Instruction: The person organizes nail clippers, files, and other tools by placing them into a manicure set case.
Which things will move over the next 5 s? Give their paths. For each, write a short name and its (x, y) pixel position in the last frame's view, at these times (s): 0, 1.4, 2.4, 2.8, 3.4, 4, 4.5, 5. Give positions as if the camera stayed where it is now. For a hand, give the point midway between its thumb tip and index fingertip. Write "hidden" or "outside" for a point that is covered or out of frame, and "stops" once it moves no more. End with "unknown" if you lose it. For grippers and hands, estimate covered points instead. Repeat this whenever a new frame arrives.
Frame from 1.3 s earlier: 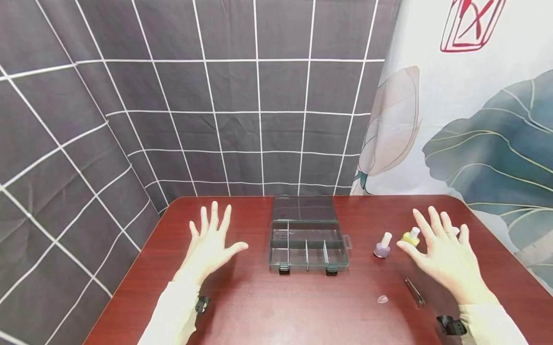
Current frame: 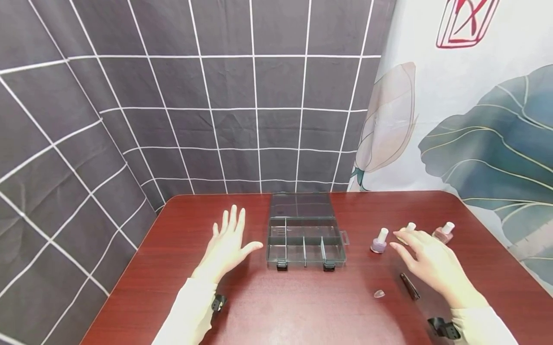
clear artificial nail tip: (379, 294) (379, 294) (379, 292) (377, 293) (371, 287) (361, 273) (348, 264) (340, 260)
left hand: (254, 227) (274, 237) (282, 243) stops
right hand: (399, 244) (385, 286) (385, 294) (386, 296) (379, 290) (371, 276) (359, 268) (349, 264)

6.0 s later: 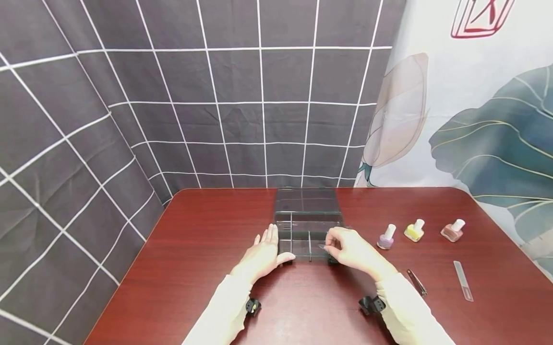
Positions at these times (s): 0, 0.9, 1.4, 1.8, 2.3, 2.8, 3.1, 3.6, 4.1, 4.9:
clear artificial nail tip: (322, 246) (297, 243) (285, 244) hidden hidden hidden hidden hidden hidden hidden
right hand: (331, 249) (305, 245) (294, 245) (292, 246) (296, 245) (319, 242) (333, 242) (350, 243) (367, 248) (399, 257)

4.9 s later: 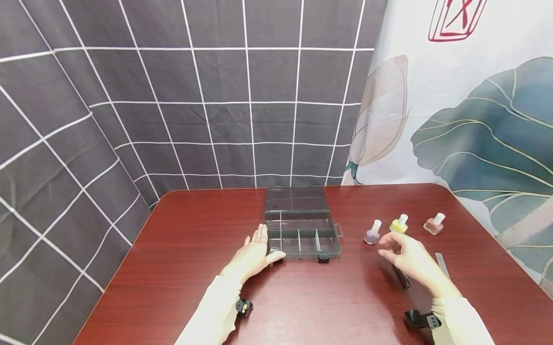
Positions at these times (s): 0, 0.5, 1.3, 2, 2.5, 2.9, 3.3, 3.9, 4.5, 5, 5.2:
metal nail clipper: (402, 277) (402, 277) (396, 271) (385, 264) (369, 255) (358, 250) (351, 244) (334, 236) (308, 232) (293, 229) (290, 231)
right hand: (385, 250) (398, 264) (398, 272) (389, 266) (373, 256) (363, 251) (356, 246) (338, 237) (313, 234) (296, 231) (292, 231)

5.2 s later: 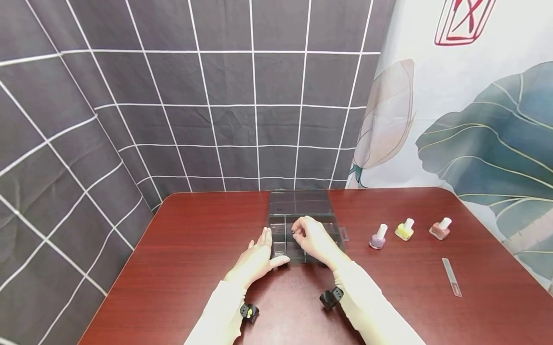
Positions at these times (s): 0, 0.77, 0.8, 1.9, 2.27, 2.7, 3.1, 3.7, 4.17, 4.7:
metal nail clipper: (296, 235) (291, 247) stops
right hand: (298, 235) (295, 239) (295, 239) (320, 239) (334, 237) (353, 241) (372, 246) (392, 248) (393, 243) (385, 243)

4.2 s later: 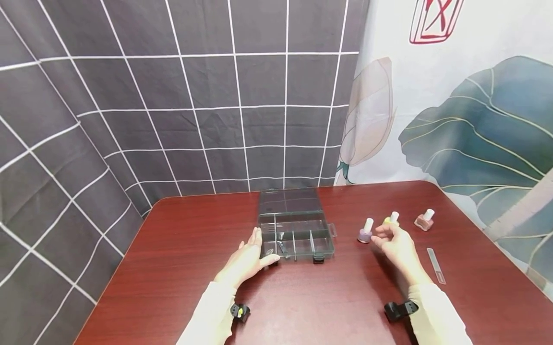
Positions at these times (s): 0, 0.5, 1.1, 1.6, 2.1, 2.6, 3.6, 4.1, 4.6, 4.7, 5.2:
purple nail polish bottle: (365, 232) (366, 232) (364, 229) (361, 224) (350, 217) (337, 214) (306, 213) (297, 218) (291, 223) (290, 225) (288, 232)
right hand: (379, 236) (371, 237) (367, 238) (362, 230) (353, 224) (341, 220) (312, 219) (303, 223) (298, 226) stops

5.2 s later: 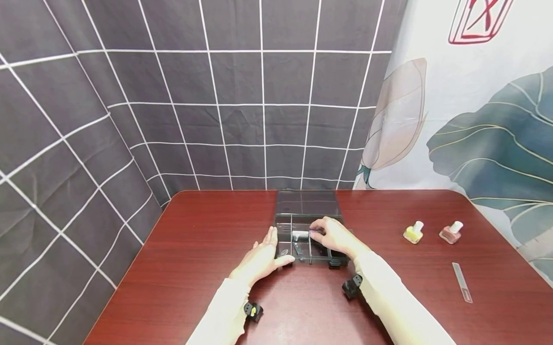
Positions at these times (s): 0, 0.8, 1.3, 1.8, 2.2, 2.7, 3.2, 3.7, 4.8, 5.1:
yellow nail polish bottle: (414, 233) (414, 233) (414, 233) (414, 233) (414, 233) (414, 233) (414, 233) (414, 233) (410, 227) (402, 224)
right hand: (314, 233) (328, 222) (347, 217) (368, 217) (394, 219) (419, 224) (431, 228) (422, 233) (411, 228) (403, 224)

